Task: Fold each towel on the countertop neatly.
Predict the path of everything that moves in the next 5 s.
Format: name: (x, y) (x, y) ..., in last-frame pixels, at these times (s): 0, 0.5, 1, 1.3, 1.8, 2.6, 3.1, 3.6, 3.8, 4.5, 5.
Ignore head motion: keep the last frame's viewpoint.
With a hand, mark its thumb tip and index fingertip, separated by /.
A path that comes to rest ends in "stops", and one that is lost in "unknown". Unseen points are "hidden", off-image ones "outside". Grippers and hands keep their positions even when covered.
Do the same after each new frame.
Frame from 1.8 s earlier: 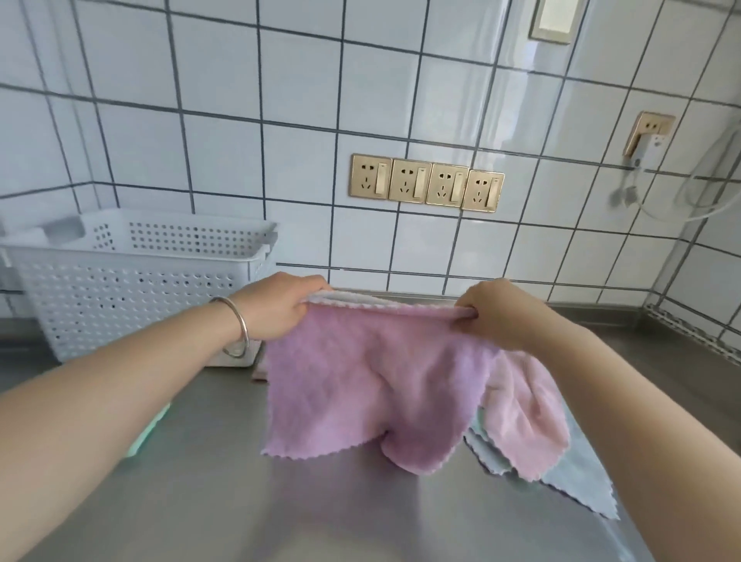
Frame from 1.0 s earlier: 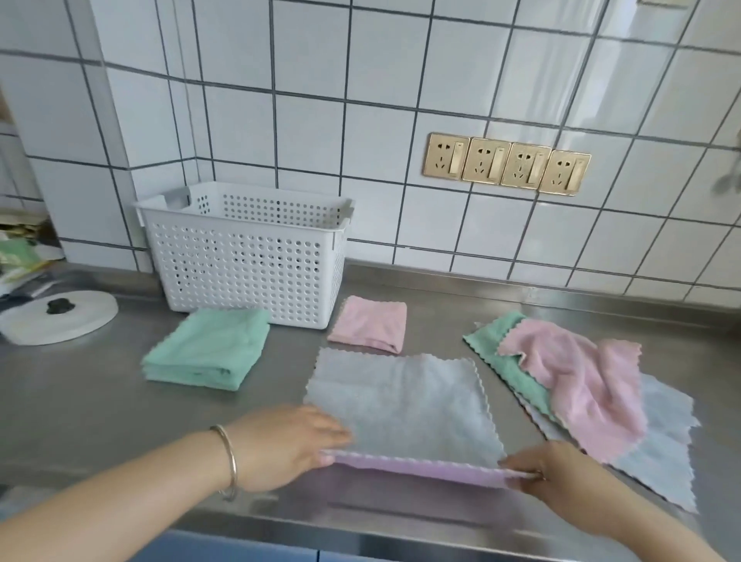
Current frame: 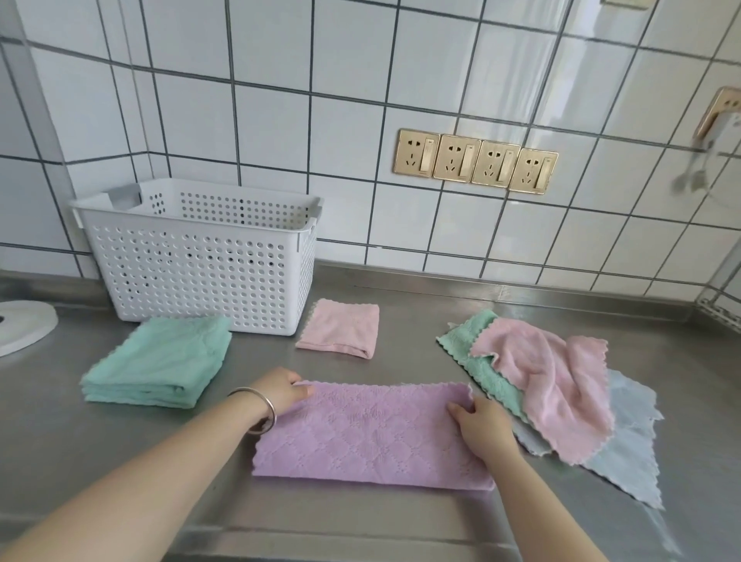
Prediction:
purple and grey towel: (373, 433) (370, 429) (369, 429) (367, 430) (325, 415) (317, 418) (320, 423) (346, 321) (346, 313) (348, 318) (359, 317)
left hand: (310, 388)/(289, 393) (315, 377)/(293, 385) (405, 450)/(400, 405) (405, 454)/(405, 411) (326, 363)/(332, 369) (292, 400)/(277, 379) (298, 408)/(259, 403) (317, 316)/(313, 287) (326, 313)/(321, 293) (332, 323)/(322, 310) (366, 320)/(362, 297)
right hand: (453, 404)/(462, 420) (449, 405)/(459, 413) (458, 450)/(469, 466) (460, 454)/(463, 464) (353, 445)/(340, 391) (354, 454)/(342, 404) (362, 423)/(383, 401) (375, 325)/(381, 318) (369, 315)/(374, 310) (378, 334)/(370, 338) (469, 350)/(471, 338)

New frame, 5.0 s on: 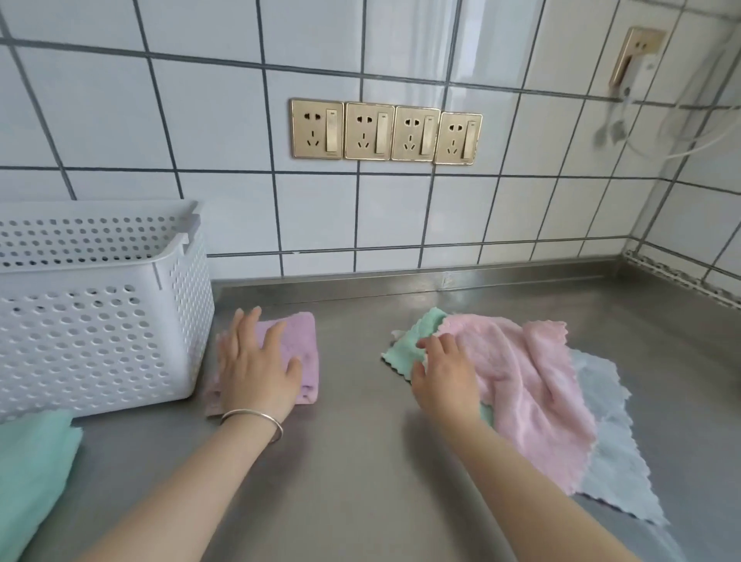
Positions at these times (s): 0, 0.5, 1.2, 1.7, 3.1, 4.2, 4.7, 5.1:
green and pink towel: (527, 388) (513, 370) (502, 336) (375, 421) (359, 545) (353, 516) (342, 526) (285, 538)
left hand: (288, 359)/(278, 329) (447, 381)/(452, 343) (456, 286)/(459, 285) (257, 269)/(252, 275) (218, 497)/(196, 548) (379, 534)/(363, 463) (403, 543)/(382, 484) (280, 469)/(268, 506)
right hand: (423, 368)/(423, 352) (493, 404)/(487, 388) (608, 354)/(586, 339) (504, 277)/(511, 300) (467, 481)/(496, 506) (469, 507)/(514, 491) (465, 537)/(467, 513) outside/(296, 507)

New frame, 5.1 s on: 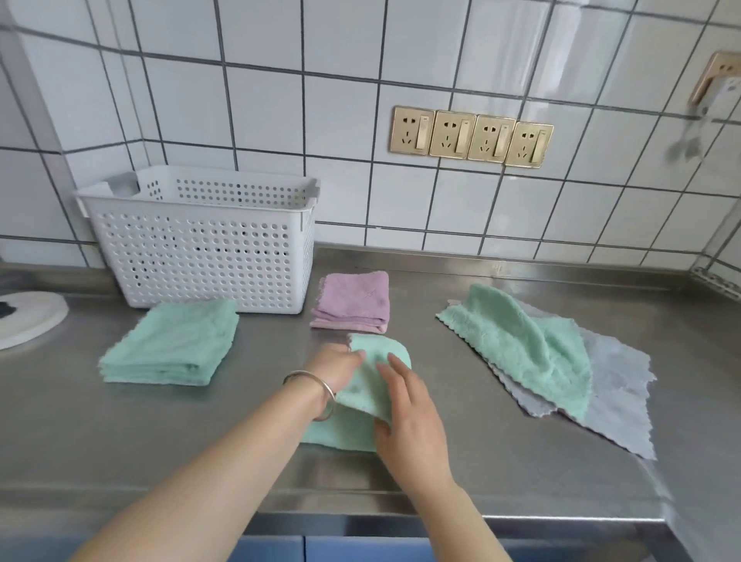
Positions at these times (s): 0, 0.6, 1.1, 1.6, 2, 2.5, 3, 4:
green and pink towel: (361, 394) (348, 402) (356, 405) (239, 319) (169, 324) (159, 340) hidden hidden
green and pink towel: (523, 345) (523, 345) (523, 345) (523, 345) (523, 345) (523, 345) (523, 345) (556, 305)
left hand: (363, 351)/(357, 367) (320, 381)/(308, 366) (332, 387)/(294, 384) (209, 296)/(191, 296) (150, 311)/(131, 305) (170, 329)/(162, 310) (266, 304)/(265, 295) (491, 282)/(492, 287)
right hand: (389, 428)/(375, 368) (393, 429)/(368, 379) (393, 398)/(407, 389) (274, 321)/(281, 318) (197, 319)/(211, 327) (172, 325)/(189, 303) (364, 326)/(359, 321) (617, 303)/(604, 302)

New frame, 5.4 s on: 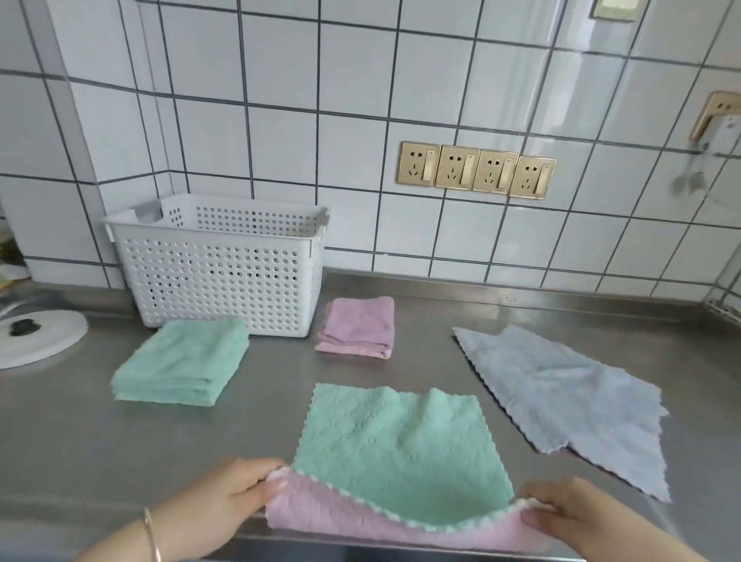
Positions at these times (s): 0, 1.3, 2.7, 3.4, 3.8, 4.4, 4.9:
green and pink towel: (399, 469) (402, 432) (356, 415) (344, 421) (349, 423) (361, 299) (361, 311)
left hand: (298, 469)/(281, 499) (327, 395)/(321, 373) (335, 378)/(340, 396) (317, 398)/(304, 396) (324, 409)/(302, 410) (348, 304)/(341, 285) (353, 318)/(340, 304)
right hand: (512, 503)/(518, 497) (490, 392)/(500, 384) (386, 467)/(373, 404) (363, 456)/(359, 414) (389, 430)/(398, 450) (385, 301)/(390, 310) (390, 320)/(393, 320)

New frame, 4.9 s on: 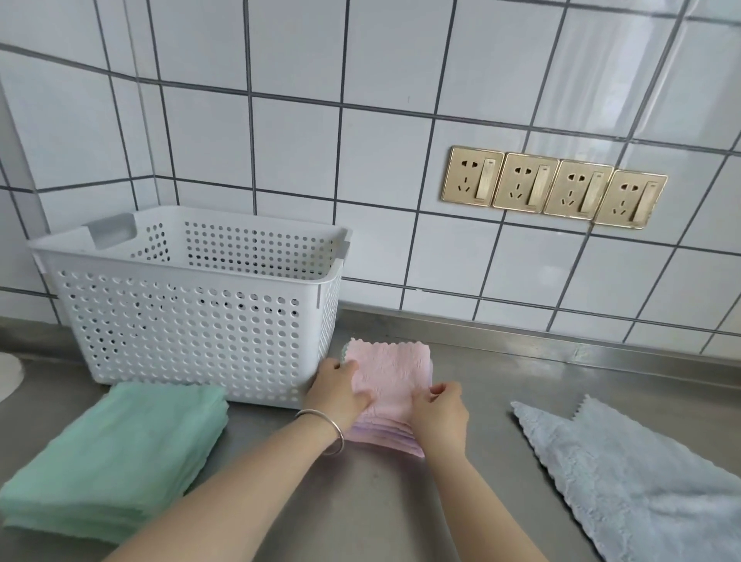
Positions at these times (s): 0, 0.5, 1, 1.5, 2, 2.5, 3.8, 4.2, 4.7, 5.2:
purple and grey towel: (643, 487) (643, 487) (643, 487) (653, 517) (721, 444) (532, 409) outside (433, 549) (436, 556) (440, 558)
left hand: (375, 390)/(357, 363) (389, 391)/(359, 364) (549, 499)/(547, 448) outside (668, 381)/(678, 379) (473, 265)/(443, 299) outside (337, 482)/(340, 484) (348, 485)/(338, 502) outside/(478, 542)
right hand: (427, 394)/(430, 393) (419, 398)/(416, 369) outside outside outside outside outside outside outside outside

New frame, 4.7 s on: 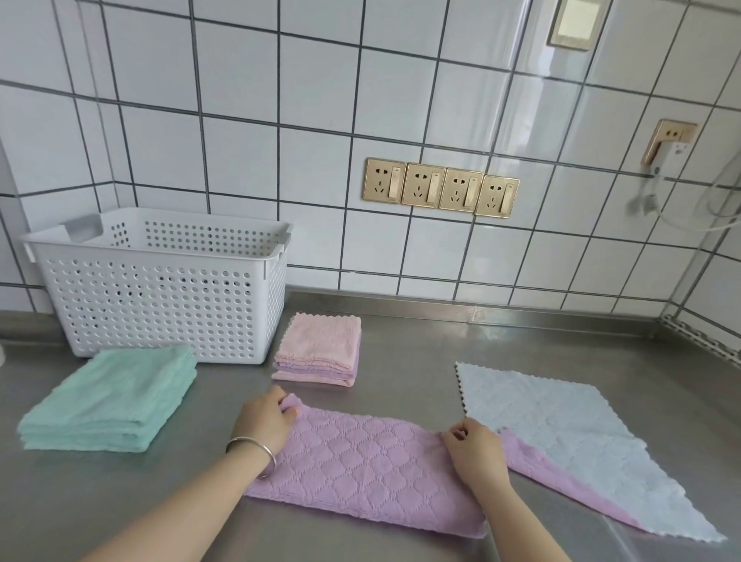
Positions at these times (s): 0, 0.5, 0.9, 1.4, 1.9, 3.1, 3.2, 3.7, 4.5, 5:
purple and grey towel: (368, 467) (370, 467) (363, 472) (362, 470) (321, 454) (302, 463) (301, 464) (303, 463) (252, 419) (132, 372)
left hand: (293, 403)/(285, 412) (379, 479)/(382, 425) (378, 492)/(369, 428) (375, 457)/(355, 422) (315, 413)/(322, 428) (258, 427)/(261, 435) (263, 435)/(265, 440) (271, 430)/(259, 421) (208, 394)/(177, 417) (81, 355)/(48, 372)
right hand: (450, 433)/(449, 435) (381, 505)/(380, 506) (409, 469)/(430, 438) (459, 488)/(459, 493) (348, 515)/(337, 454) (351, 497)/(325, 445) (350, 493)/(325, 444) (349, 505)/(329, 452) (280, 414)/(274, 424) (165, 354)/(179, 373)

